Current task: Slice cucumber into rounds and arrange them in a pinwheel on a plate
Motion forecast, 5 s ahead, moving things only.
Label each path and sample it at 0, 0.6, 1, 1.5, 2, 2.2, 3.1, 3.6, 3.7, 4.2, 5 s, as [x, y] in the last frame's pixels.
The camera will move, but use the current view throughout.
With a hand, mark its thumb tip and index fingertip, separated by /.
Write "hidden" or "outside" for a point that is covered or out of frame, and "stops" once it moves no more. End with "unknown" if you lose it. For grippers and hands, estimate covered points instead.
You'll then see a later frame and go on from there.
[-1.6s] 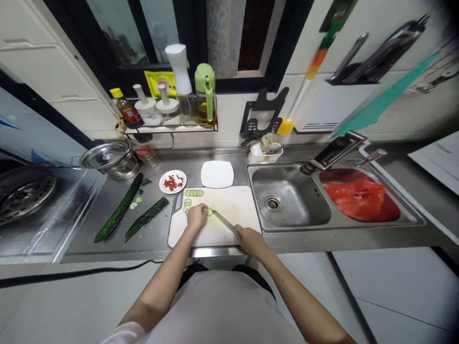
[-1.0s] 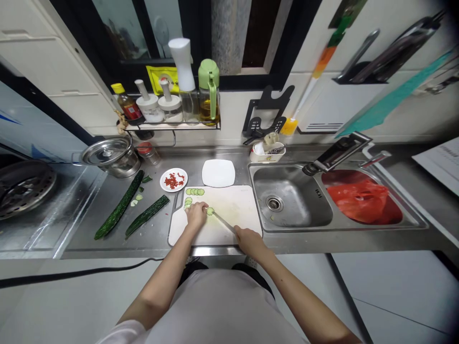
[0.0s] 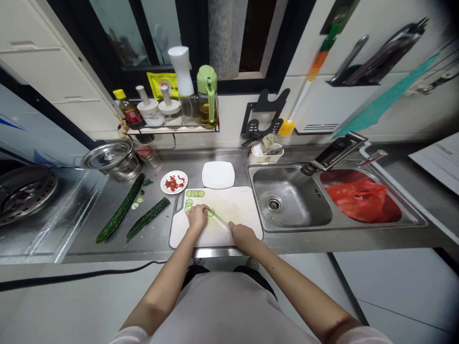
kitchen knife: [225, 223] [228, 226] [228, 227] [226, 225] [228, 226] [235, 224] [234, 224] [233, 224] [233, 224] [232, 223] [227, 226]
round cucumber slice: [211, 212] [211, 213] [213, 214] [212, 214] [213, 214] [213, 215] [189, 214] hidden hidden hidden hidden
round cucumber slice: [202, 193] [202, 193] [202, 193] [202, 193] [202, 193] [202, 193] [202, 193] [201, 193] [202, 193] [207, 201] [208, 211]
left hand: [204, 210]/[209, 209] [207, 213]/[208, 210] [206, 212]/[210, 211] [206, 211]/[210, 210] [206, 211]/[210, 210] [208, 213]/[211, 212] [185, 213]/[185, 212] [199, 196]/[197, 191] [201, 195]/[199, 191] [201, 200]/[204, 198] [202, 209]/[207, 209]
right hand: [236, 232]/[231, 229] [240, 237]/[235, 234] [240, 238]/[235, 234] [238, 236]/[233, 232] [239, 234]/[236, 233] [244, 232]/[243, 232] unknown

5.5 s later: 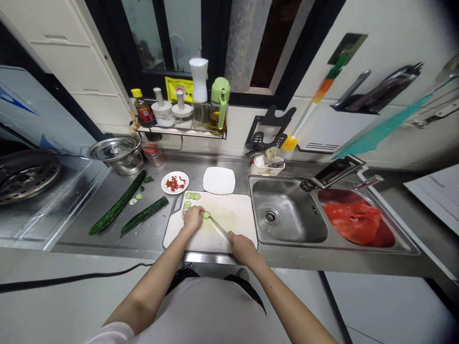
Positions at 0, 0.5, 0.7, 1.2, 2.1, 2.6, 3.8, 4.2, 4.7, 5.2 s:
kitchen knife: [222, 230] [221, 228] [220, 227] [220, 227] [220, 228] [221, 228] [232, 227] stops
round cucumber slice: [206, 215] [206, 216] [206, 216] [206, 216] [207, 217] [206, 217] [208, 217] [190, 219] [185, 220] hidden
left hand: [200, 213]/[204, 212] [199, 212]/[204, 213] [200, 212]/[204, 212] [200, 212]/[204, 212] [201, 215]/[205, 213] [201, 215]/[205, 213] [205, 216]/[205, 215] [187, 218]/[188, 216] [181, 219]/[182, 218] [194, 199]/[194, 193]

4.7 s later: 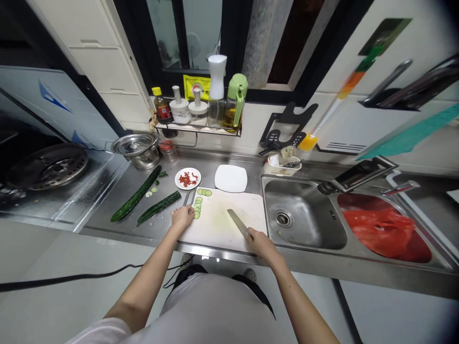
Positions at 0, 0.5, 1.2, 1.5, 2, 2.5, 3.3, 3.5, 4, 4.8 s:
kitchen knife: [241, 226] [241, 227] [239, 223] [238, 220] [233, 227] stops
round cucumber slice: [208, 193] [208, 193] [211, 196] [218, 209] stops
left hand: [192, 214]/[193, 213] [206, 196]/[206, 190] [206, 196]/[209, 194] [213, 207]/[215, 205] [212, 208]/[215, 207] stops
right hand: [249, 236]/[247, 236] [249, 237]/[247, 237] [246, 234]/[246, 235] [245, 232]/[245, 232] [242, 238]/[240, 237] [242, 240]/[238, 238] [240, 236]/[234, 232] [239, 235]/[234, 232] [243, 243]/[238, 239] [241, 238]/[236, 235]

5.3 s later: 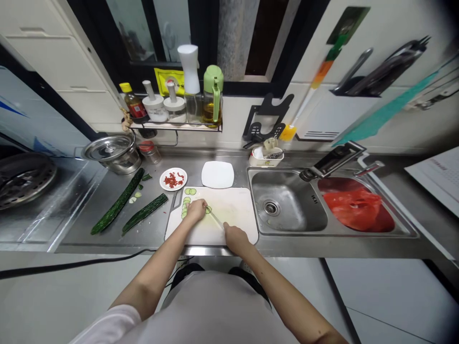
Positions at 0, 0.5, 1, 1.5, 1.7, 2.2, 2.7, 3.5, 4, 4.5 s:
kitchen knife: [219, 222] [221, 220] [222, 220] [224, 220] [224, 221] [234, 221] stops
round cucumber slice: [208, 209] [208, 210] [208, 210] [208, 211] [208, 210] [208, 210] [191, 216] [185, 218] hidden hidden
round cucumber slice: [193, 191] [193, 191] [193, 191] [193, 191] [193, 191] [193, 191] [193, 191] [193, 191] [192, 191] [204, 200]
left hand: [203, 208]/[206, 206] [202, 209]/[207, 207] [201, 209]/[207, 207] [201, 210]/[207, 207] [201, 210]/[207, 206] [205, 208]/[206, 207] [188, 216]/[188, 216] [183, 210]/[182, 208] [192, 192]/[191, 189] [199, 200]/[200, 198]
right hand: [230, 233]/[225, 229] [233, 229]/[228, 227] [234, 228]/[229, 226] [236, 226]/[230, 225] [236, 227]/[233, 226] [241, 228]/[242, 231] [239, 227]/[239, 230] [238, 227]/[239, 230] [240, 228]/[240, 232] [240, 230]/[240, 233]

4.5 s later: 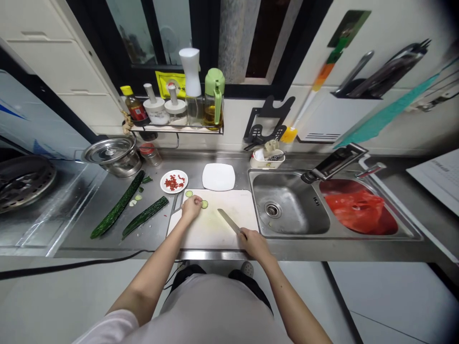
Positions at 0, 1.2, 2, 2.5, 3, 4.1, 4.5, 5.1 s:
kitchen knife: [233, 225] [224, 228] stops
round cucumber slice: [204, 204] [208, 212] stops
left hand: [200, 203]/[201, 201] [202, 210]/[206, 211] [202, 211]/[206, 211] [202, 210]/[206, 211] [202, 211]/[206, 210] [202, 212]/[205, 211] stops
right hand: [242, 234]/[241, 237] [233, 237]/[233, 238] [233, 236]/[230, 235] [233, 236]/[228, 233] [234, 236]/[229, 234] stops

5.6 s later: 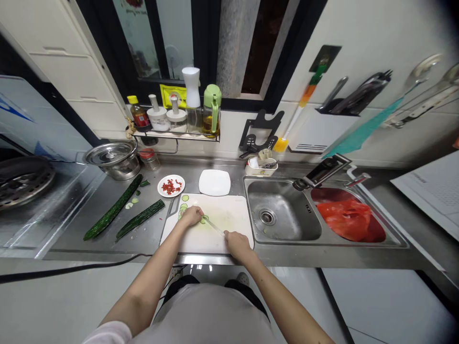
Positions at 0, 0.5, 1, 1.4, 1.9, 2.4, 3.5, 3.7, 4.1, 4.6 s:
round cucumber slice: [204, 219] [206, 218] [183, 229] [180, 231] [179, 231] [179, 231] hidden hidden hidden hidden
round cucumber slice: [185, 198] [185, 198] [185, 198] [185, 198] [185, 198] [186, 197] [204, 219] stops
left hand: [201, 219]/[203, 216] [204, 217]/[202, 216] [180, 228]/[178, 228] [175, 229]/[174, 230] [182, 202]/[181, 196] [185, 197]/[185, 195] [206, 222]/[204, 215] stops
right hand: [229, 238]/[226, 238] [236, 238]/[236, 239] [232, 234]/[233, 236] [231, 235]/[232, 237] [231, 234]/[232, 237] [232, 234]/[232, 237] [234, 238]/[234, 241] [230, 238]/[230, 241] stops

